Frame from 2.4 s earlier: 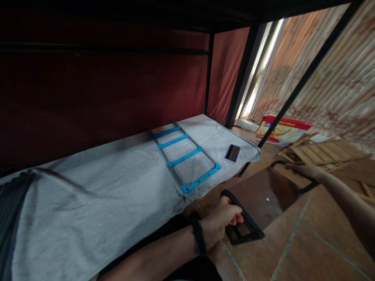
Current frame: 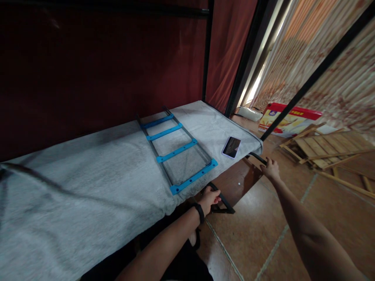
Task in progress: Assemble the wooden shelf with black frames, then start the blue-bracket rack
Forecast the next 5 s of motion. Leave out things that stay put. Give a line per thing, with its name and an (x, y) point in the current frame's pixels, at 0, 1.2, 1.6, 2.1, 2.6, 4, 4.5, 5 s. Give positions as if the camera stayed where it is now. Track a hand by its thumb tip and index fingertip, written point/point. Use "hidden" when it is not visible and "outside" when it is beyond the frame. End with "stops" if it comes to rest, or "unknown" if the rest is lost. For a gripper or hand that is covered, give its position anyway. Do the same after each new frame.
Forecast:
wooden shelf with black frames: (237, 182) (238, 187) (205, 200) stops
ladder-like rack frame with blue brackets: (175, 149) (175, 149) (174, 151) (179, 150) (168, 150) (83, 207) (76, 210) (76, 212)
left hand: (221, 192)/(217, 192) (175, 215)/(174, 222) (110, 225)/(118, 232) (71, 253)/(85, 257) (64, 247)/(82, 245) (15, 272)/(21, 256) outside/(3, 271) (19, 273)/(29, 256)
right hand: (261, 165)/(267, 158) (259, 172)/(261, 163) (207, 159)/(208, 153) (206, 156)/(208, 155) (197, 157)/(202, 152) (118, 211)/(125, 203) (113, 211)/(123, 203) (115, 214)/(124, 205)

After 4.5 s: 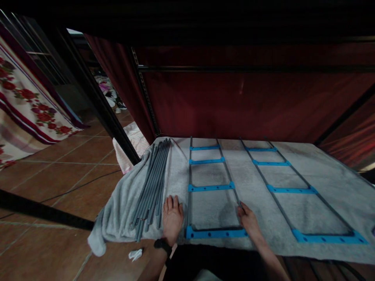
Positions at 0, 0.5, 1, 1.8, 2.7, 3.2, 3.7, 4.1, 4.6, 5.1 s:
gray metal rod: hidden hidden hidden (160, 180) (224, 168) (278, 159) (264, 123) (254, 112) (252, 102) (249, 100)
left hand: (179, 206)/(176, 198) (185, 206)/(185, 198) (183, 205)/(183, 196) (161, 196)/(161, 191) (204, 204)/(206, 205) (186, 171)/(186, 168) (181, 169)/(179, 165) stops
right hand: (239, 207)/(237, 203) (237, 210)/(236, 206) (231, 210)/(230, 206) (232, 214)/(232, 207) (233, 199)/(232, 193) (249, 162)/(250, 172) (234, 139)/(235, 148) (226, 135)/(228, 143) (222, 134)/(224, 143) (219, 136)/(222, 144)

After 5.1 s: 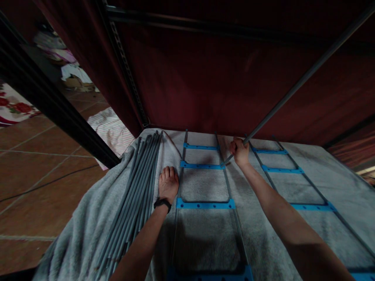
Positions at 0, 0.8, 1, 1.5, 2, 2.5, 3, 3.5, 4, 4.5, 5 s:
gray metal rod: (299, 86) (266, 82) (281, 85) (287, 79) (270, 83) (275, 80) (283, 79) (281, 82) (279, 85) stops
gray metal rod: hidden hidden hidden hidden hidden hidden hidden hidden hidden (149, 187) (166, 188)
left hand: (176, 175)/(173, 168) (176, 175)/(173, 168) (176, 175)/(173, 168) (176, 175)/(173, 168) (176, 175)/(173, 169) (176, 176)/(173, 168) (176, 176)/(173, 169) (176, 176)/(174, 169) (175, 175)/(174, 170) (148, 196)/(149, 189) (169, 197)/(167, 201)
right hand: (234, 137)/(236, 149) (228, 137)/(232, 145) (231, 139)/(236, 147) (229, 142)/(231, 151) (227, 143)/(229, 151) stops

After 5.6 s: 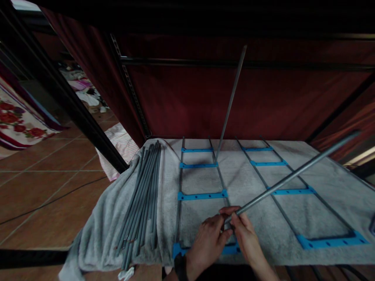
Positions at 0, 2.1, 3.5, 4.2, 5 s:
gray metal rod: (291, 176) (219, 100) (211, 102) (217, 87) (216, 90)
left hand: (228, 230)/(230, 218) (176, 176)/(179, 172) stops
right hand: (233, 214)/(229, 212) (211, 131)/(214, 137) (209, 133)/(213, 138) stops

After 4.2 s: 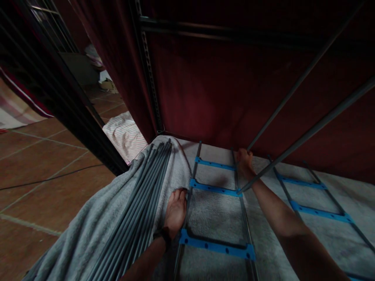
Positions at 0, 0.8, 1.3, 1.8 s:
gray metal rod: (302, 80) (297, 86) (301, 101) (301, 101)
left hand: (184, 200)/(188, 193) (184, 199)/(189, 193) (184, 200)/(189, 194) (186, 206)/(190, 203)
right hand: (241, 149)/(242, 156) (240, 150)/(241, 156) (258, 207)/(256, 203) outside/(255, 261)

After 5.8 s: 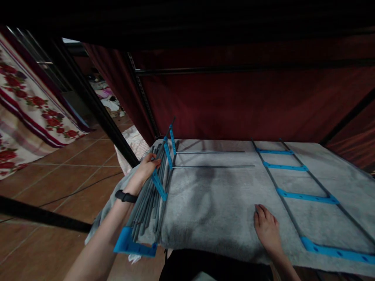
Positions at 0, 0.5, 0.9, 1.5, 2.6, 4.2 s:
right hand: (257, 217)/(255, 207) (257, 217)/(256, 207) (257, 218)/(257, 208) (257, 218)/(257, 209) (257, 215)/(255, 206) (287, 214)/(286, 212)

